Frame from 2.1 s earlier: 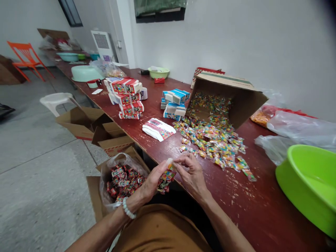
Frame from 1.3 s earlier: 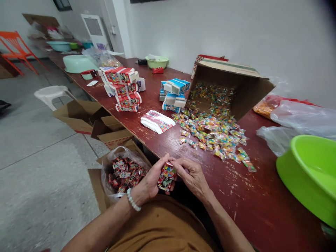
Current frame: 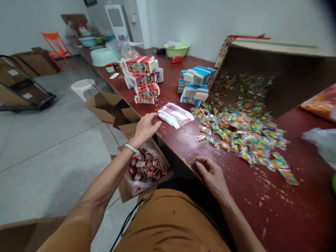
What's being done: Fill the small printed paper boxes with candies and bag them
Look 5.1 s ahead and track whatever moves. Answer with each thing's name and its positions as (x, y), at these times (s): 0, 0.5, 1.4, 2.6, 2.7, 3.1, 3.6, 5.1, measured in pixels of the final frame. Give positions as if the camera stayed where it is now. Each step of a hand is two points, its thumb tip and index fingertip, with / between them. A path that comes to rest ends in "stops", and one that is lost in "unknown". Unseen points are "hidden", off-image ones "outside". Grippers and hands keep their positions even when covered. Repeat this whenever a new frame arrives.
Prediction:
small red printed paper box: hidden (181, 117) (199, 172) (203, 159) (202, 158) (202, 159) (200, 171) (199, 195)
left hand: (159, 123)/(158, 116) (185, 123)/(179, 115) (207, 183)/(212, 181) (216, 174)/(210, 164) (216, 173)/(209, 163) (205, 162)/(196, 142) (207, 161)/(201, 157) (202, 187)/(201, 182)
right hand: (196, 162)/(195, 160) (198, 162)/(195, 161) (206, 156)/(199, 148) (210, 153)/(205, 150) (210, 154)/(209, 145) (207, 155)/(210, 148) (207, 157)/(207, 153) (215, 142)/(213, 137)

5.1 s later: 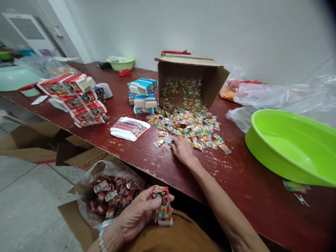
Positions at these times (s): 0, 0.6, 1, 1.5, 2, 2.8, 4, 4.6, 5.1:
small red printed paper box: (162, 206) (143, 182) (147, 181) (142, 183) (142, 188) hidden hidden hidden hidden
small red printed paper box: hidden hidden hidden hidden hidden hidden (151, 186) (151, 171) (158, 177)
clear-wrapped colorful candy: (171, 143) (161, 159) (153, 171) hidden hidden hidden hidden hidden hidden
left hand: (162, 197)/(163, 190) (148, 189)/(153, 175) (150, 189)/(154, 176) (142, 167)/(150, 174) (140, 161)/(156, 168) (113, 179)/(112, 169) (153, 192)/(164, 190) (163, 175)/(163, 170) (158, 169)/(156, 162)
right hand: (172, 144)/(170, 140) (163, 159)/(160, 157) (155, 175)/(149, 167) (153, 166)/(152, 163) (148, 173)/(142, 177) (153, 165)/(152, 158) (153, 167)/(151, 160) (158, 163)/(156, 165) (163, 162)/(163, 165)

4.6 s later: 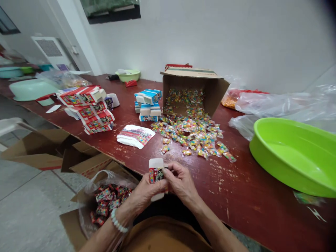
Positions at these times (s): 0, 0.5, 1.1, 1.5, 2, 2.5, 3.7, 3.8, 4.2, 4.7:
small red printed paper box: (157, 178) (164, 184) (157, 188) (162, 183) (160, 189) (148, 222) (152, 195) (152, 196) (153, 194) hidden
left hand: (170, 181)/(168, 177) (165, 175)/(162, 169) (160, 168)/(168, 179) (160, 165)/(173, 172) (160, 166)/(168, 166) (148, 228)/(149, 215) (155, 177)/(160, 175) (153, 173)/(161, 172) (149, 170)/(163, 171) (126, 184)/(131, 175)
right hand: (164, 169)/(162, 172) (169, 168)/(168, 172) (163, 173)/(161, 176) (163, 169)/(164, 169) (165, 173)/(160, 175) (187, 162)/(187, 159) (156, 181)/(157, 178) (158, 181)/(157, 182) (154, 180)/(155, 182) (162, 177)/(161, 168)

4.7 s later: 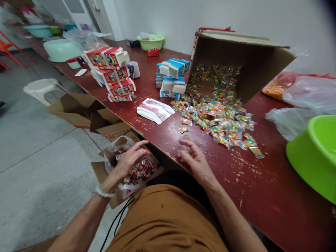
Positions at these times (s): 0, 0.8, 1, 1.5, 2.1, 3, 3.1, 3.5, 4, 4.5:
small red printed paper box: hidden (160, 112) (162, 112) (169, 121) (173, 152) (181, 154) (180, 156) (177, 159) (175, 156) (173, 156)
left hand: (144, 152)/(148, 145) (159, 115)/(156, 108) (163, 115)/(158, 110) (169, 125)/(164, 125) (186, 164)/(184, 164) (186, 152)/(181, 139) (186, 150)/(182, 142) (180, 145)/(172, 137) (175, 138)/(185, 153) (175, 140)/(183, 153)
right hand: (180, 154)/(178, 144) (186, 152)/(182, 151) (186, 152)/(182, 151) (190, 143)/(191, 136) (182, 148)/(178, 135) (189, 142)/(186, 142) (187, 143)/(185, 144) (182, 143)/(183, 145) (180, 143)/(179, 145) (181, 144)/(177, 146)

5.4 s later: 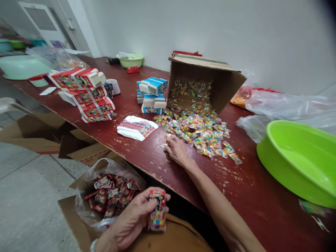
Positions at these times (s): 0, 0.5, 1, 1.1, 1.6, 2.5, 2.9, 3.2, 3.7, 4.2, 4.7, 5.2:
small red printed paper box: (157, 210) (134, 201) (146, 190) (147, 190) (150, 196) (142, 196) hidden hidden hidden hidden hidden hidden
small red printed paper box: hidden hidden hidden hidden hidden hidden hidden hidden (143, 131) (150, 133) (163, 200) (158, 181)
clear-wrapped colorful candy: (166, 146) (161, 167) (153, 176) (153, 179) hidden hidden hidden hidden hidden hidden hidden hidden
left hand: (156, 196)/(159, 190) (138, 211)/(144, 199) (154, 194)/(155, 177) (156, 194)/(156, 177) (153, 177)/(158, 174) (146, 173)/(155, 167) (104, 183)/(109, 175) (65, 170)/(62, 160) (149, 138)/(141, 128) (150, 141)/(145, 132) (169, 209)/(178, 217) (174, 186)/(171, 183)
right hand: (166, 147)/(164, 143) (162, 164)/(162, 164) (155, 176)/(154, 166) (155, 176)/(153, 173) (152, 181)/(152, 177) (146, 183)/(142, 184) (155, 182)/(154, 167) (159, 182)/(158, 174) (160, 181)/(156, 179) (167, 167)/(167, 160) (164, 177)/(160, 168) (165, 179)/(158, 172)

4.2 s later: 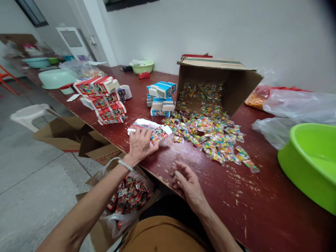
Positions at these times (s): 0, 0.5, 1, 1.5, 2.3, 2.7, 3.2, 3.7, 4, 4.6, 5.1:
small red printed paper box: (158, 135) (169, 203) (165, 184) (173, 181) (167, 189) (168, 185) (181, 188) (151, 225) (169, 197) stops
clear-wrapped colorful candy: hidden hidden hidden hidden hidden hidden (231, 154) (228, 162) (183, 185) hidden hidden
left hand: (159, 143)/(154, 134) (174, 213)/(184, 223) (181, 190)/(178, 186) (176, 181)/(166, 162) (169, 167)/(179, 173) (168, 165)/(180, 167) (188, 181)/(187, 171) (152, 221)/(156, 211) (172, 204)/(177, 196) (172, 182)/(178, 187) (174, 181)/(177, 181)
right hand: (174, 170)/(175, 163) (170, 180)/(167, 170) (172, 182)/(165, 174) (179, 170)/(180, 164) (175, 173)/(172, 177) (174, 170)/(173, 171) (226, 157)/(224, 150) (231, 163)/(228, 162) (186, 183)/(185, 173) (177, 190)/(175, 173) (176, 185)/(174, 174)

